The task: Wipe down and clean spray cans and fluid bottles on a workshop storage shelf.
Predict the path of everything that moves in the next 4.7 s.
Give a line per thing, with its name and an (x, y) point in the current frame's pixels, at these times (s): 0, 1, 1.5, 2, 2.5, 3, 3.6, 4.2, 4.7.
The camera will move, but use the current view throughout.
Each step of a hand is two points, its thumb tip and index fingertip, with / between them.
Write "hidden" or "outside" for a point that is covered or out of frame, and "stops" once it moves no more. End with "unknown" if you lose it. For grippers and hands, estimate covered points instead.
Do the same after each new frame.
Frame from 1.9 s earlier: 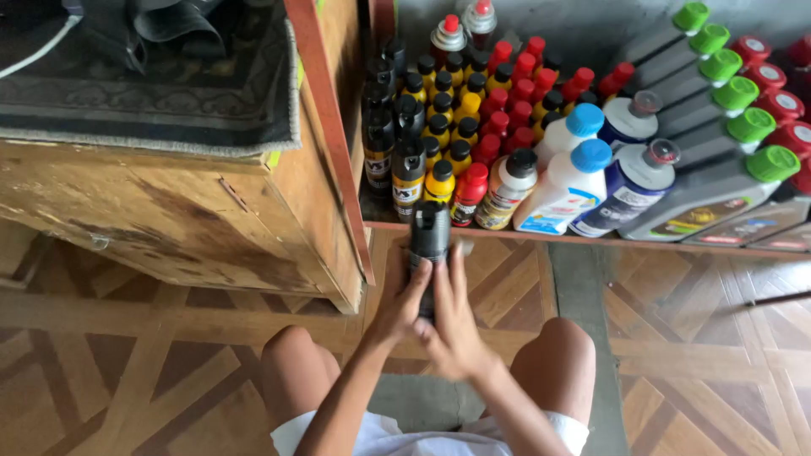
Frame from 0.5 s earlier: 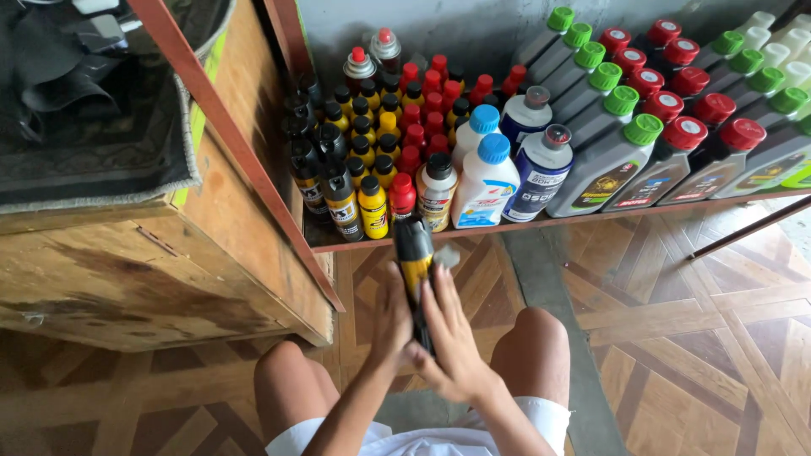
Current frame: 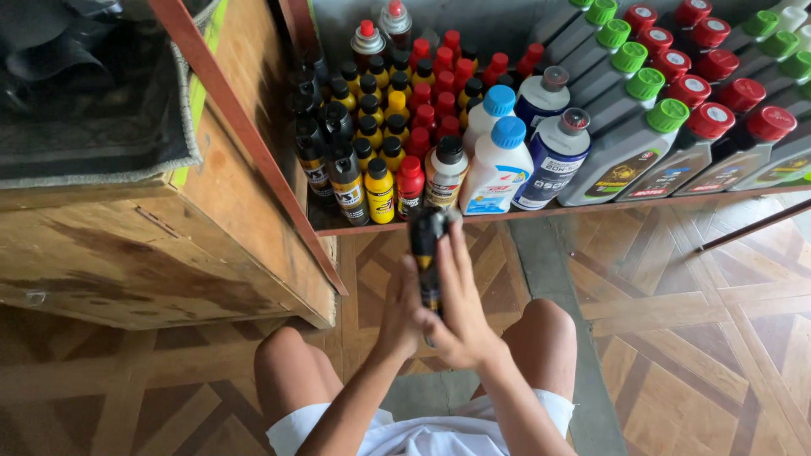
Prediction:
black and yellow spray can: (428, 266) (418, 266) (420, 276) (409, 277) (409, 278) (400, 277) (380, 253) (399, 267) (403, 265)
small grey wiping cloth: (450, 220) (441, 209) (436, 226) (424, 236) hidden hidden (415, 309) (440, 312) (445, 246)
left hand: (408, 266)/(427, 258) (395, 258)/(410, 244) (404, 271)/(412, 252) (415, 288)/(415, 261) (388, 283)/(412, 269) (390, 279)/(408, 262) (409, 266)/(388, 239) (422, 278)/(404, 251) (436, 276)/(404, 251)
right hand: (416, 312)/(439, 240) (406, 295)/(423, 224) (411, 303)/(433, 229) (406, 326)/(425, 244) (399, 326)/(429, 240) (394, 336)/(417, 256) (436, 336)/(400, 289) (441, 310)/(431, 305) (448, 263)/(456, 220)

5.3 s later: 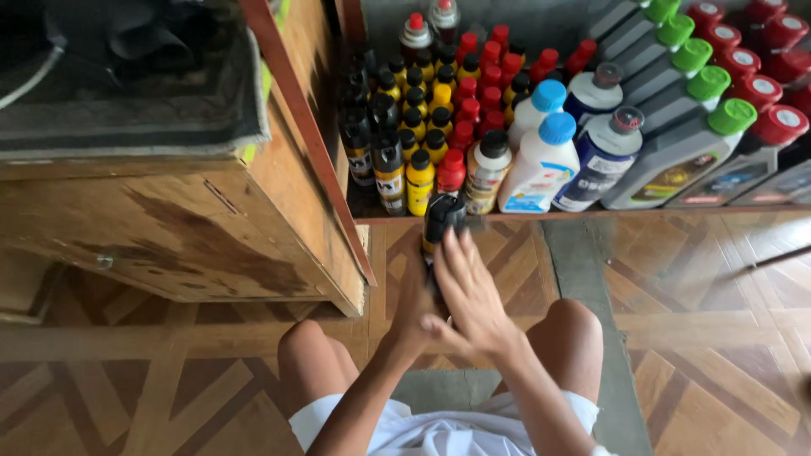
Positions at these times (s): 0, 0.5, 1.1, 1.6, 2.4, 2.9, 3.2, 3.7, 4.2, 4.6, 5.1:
black and yellow spray can: (438, 247) (468, 295) (451, 300) (448, 286) (438, 264) (437, 264) (431, 281) (395, 299) (393, 314) (401, 311) (388, 298)
small grey wiping cloth: (466, 228) (508, 241) (502, 266) (542, 234) (448, 255) (439, 284) (452, 290) (418, 273) (420, 291) (414, 299) (462, 280)
left hand: (462, 273)/(436, 234) (480, 338)/(487, 305) (459, 334)/(467, 291) (460, 320)/(465, 280) (433, 335)/(436, 251) (443, 308)/(431, 257) (444, 320)/(434, 272) (399, 341)/(400, 303) (392, 350)/(405, 307) (385, 336)/(413, 299) (392, 310)/(405, 286)
right hand: (421, 323)/(436, 252) (489, 287)/(476, 175) (458, 284)/(471, 235) (531, 210)/(541, 192) (418, 334)/(431, 259) (430, 343)/(447, 280) (423, 308)/(460, 243) (382, 299)/(414, 229) (403, 303)/(411, 267) (404, 308)/(399, 275) (470, 285)/(458, 267)

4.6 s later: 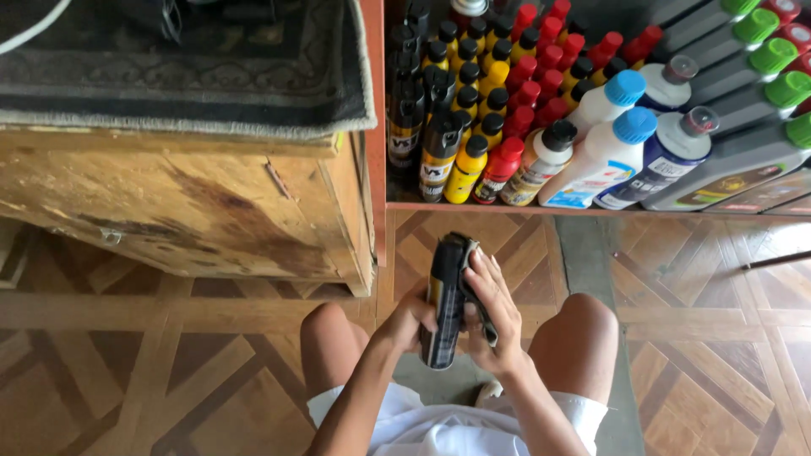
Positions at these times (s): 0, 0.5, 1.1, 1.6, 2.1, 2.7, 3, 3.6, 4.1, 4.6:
black and yellow spray can: (444, 301) (439, 290) (464, 279) (463, 257) (464, 259) (462, 262) (455, 260) (452, 276) (446, 264) (431, 171)
small grey wiping cloth: (479, 298) (520, 276) (513, 247) (519, 244) (491, 259) (497, 242) (547, 283) (496, 263) (515, 237) (470, 143)
left hand: (427, 327)/(454, 289) (445, 303)/(454, 278) (480, 298)/(481, 270) (484, 286)/(466, 228) (486, 281)/(470, 236) (478, 284)/(462, 253) (476, 284)/(464, 253) (471, 291)/(455, 261) (461, 284)/(447, 251) (442, 200)/(411, 136)
right hand: (467, 306)/(464, 271) (528, 282)/(515, 262) (490, 278)/(468, 228) (491, 270)/(493, 216) (480, 298)/(478, 272) (510, 281)/(490, 266) (558, 228)/(552, 222) (481, 267)/(463, 236) (492, 262)/(472, 220) (466, 180)/(432, 139)

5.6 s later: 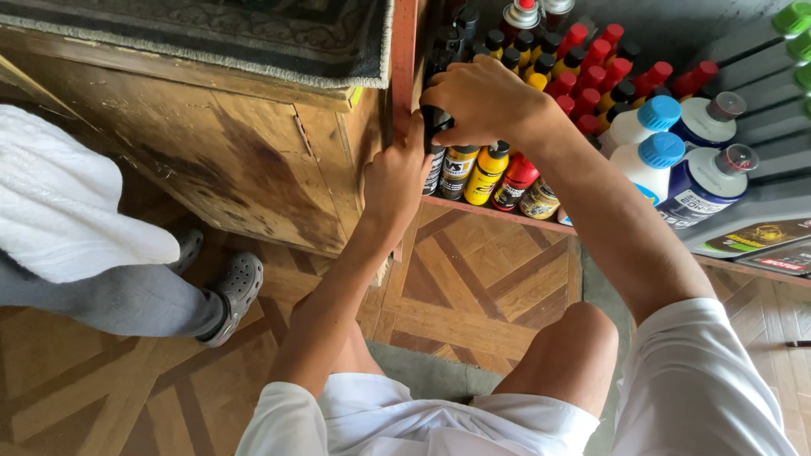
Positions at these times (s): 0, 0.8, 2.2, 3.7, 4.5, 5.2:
black and yellow spray can: (447, 113) (447, 113) (454, 32) (499, 235) (479, 262) (473, 266)
small grey wiping cloth: hidden (457, 56) (591, 61) (514, 280) (508, 210) (505, 233)
left hand: (426, 159)/(413, 114) (425, 151)/(414, 109) (428, 159)/(418, 110) (480, 248)/(494, 240) (464, 258)/(480, 244) (466, 247)/(477, 229)
right hand: (441, 138)/(443, 111) (458, 68)/(430, 37) (579, 16)/(579, 15) (508, 293)/(510, 253) (478, 293)/(461, 240) (464, 292)/(469, 233)

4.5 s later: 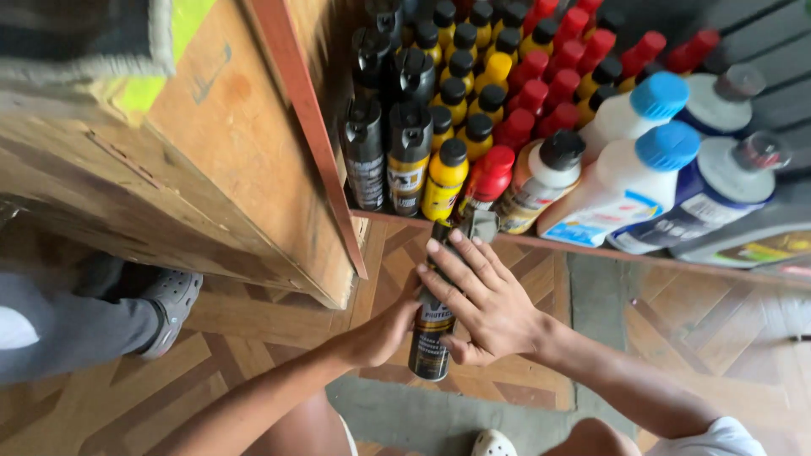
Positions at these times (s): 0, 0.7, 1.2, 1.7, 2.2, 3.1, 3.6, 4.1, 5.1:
black and yellow spray can: (436, 304) (444, 285) (436, 309) (447, 302) (449, 322) (448, 312) (440, 306) (421, 296) (434, 321)
small grey wiping cloth: (478, 225) (473, 259) (439, 291) (446, 274) (460, 282) (458, 294) (473, 288) (442, 308) (439, 288)
left hand: (423, 291)/(447, 267) (427, 274)/(442, 248) (430, 277)/(453, 258) (426, 275)/(459, 262) (434, 289)/(466, 272) (451, 295)/(459, 269) (435, 285)/(457, 271) (411, 273)/(427, 249) (420, 287)/(447, 283)
right hand: (441, 340)/(417, 268) (421, 340)/(426, 259) (433, 341)/(448, 267) (445, 317)/(452, 254) (435, 360)/(444, 288) (442, 354)/(463, 273) (425, 380)/(432, 312) (420, 399)/(422, 335) (423, 353)/(447, 280)

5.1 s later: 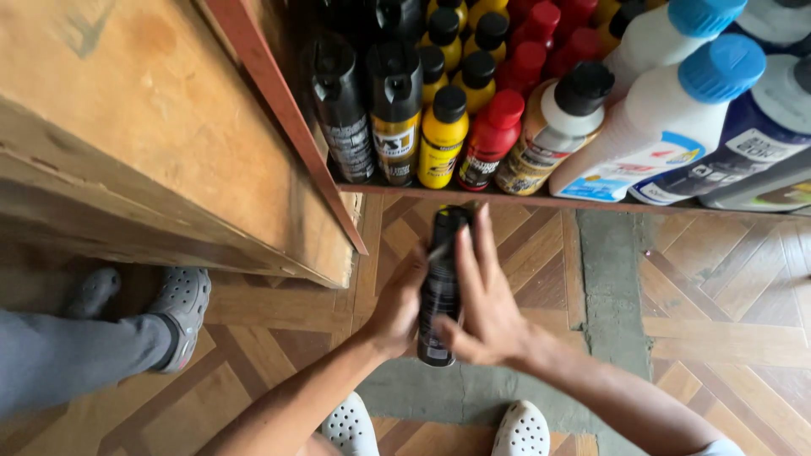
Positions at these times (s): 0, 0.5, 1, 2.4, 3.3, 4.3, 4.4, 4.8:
black and yellow spray can: (442, 286) (425, 282) (419, 277) (415, 270) (388, 275) (414, 301) (399, 286) (382, 283)
small grey wiping cloth: (446, 247) (454, 259) hidden hidden (422, 317) (434, 225) (427, 254) (440, 327)
left hand: (423, 249)/(454, 243) (421, 239)/(445, 224) (413, 239)/(433, 221) (395, 240)/(414, 222) (370, 241)/(398, 228) (405, 275)/(433, 247) (375, 256)/(406, 229) (408, 281)/(398, 245)
right hand: (432, 324)/(455, 236) (452, 267)/(447, 238) outside (412, 342)/(413, 266) (419, 419)/(418, 349) (431, 352)/(442, 263) (415, 383)/(424, 303) (418, 355)/(410, 317)

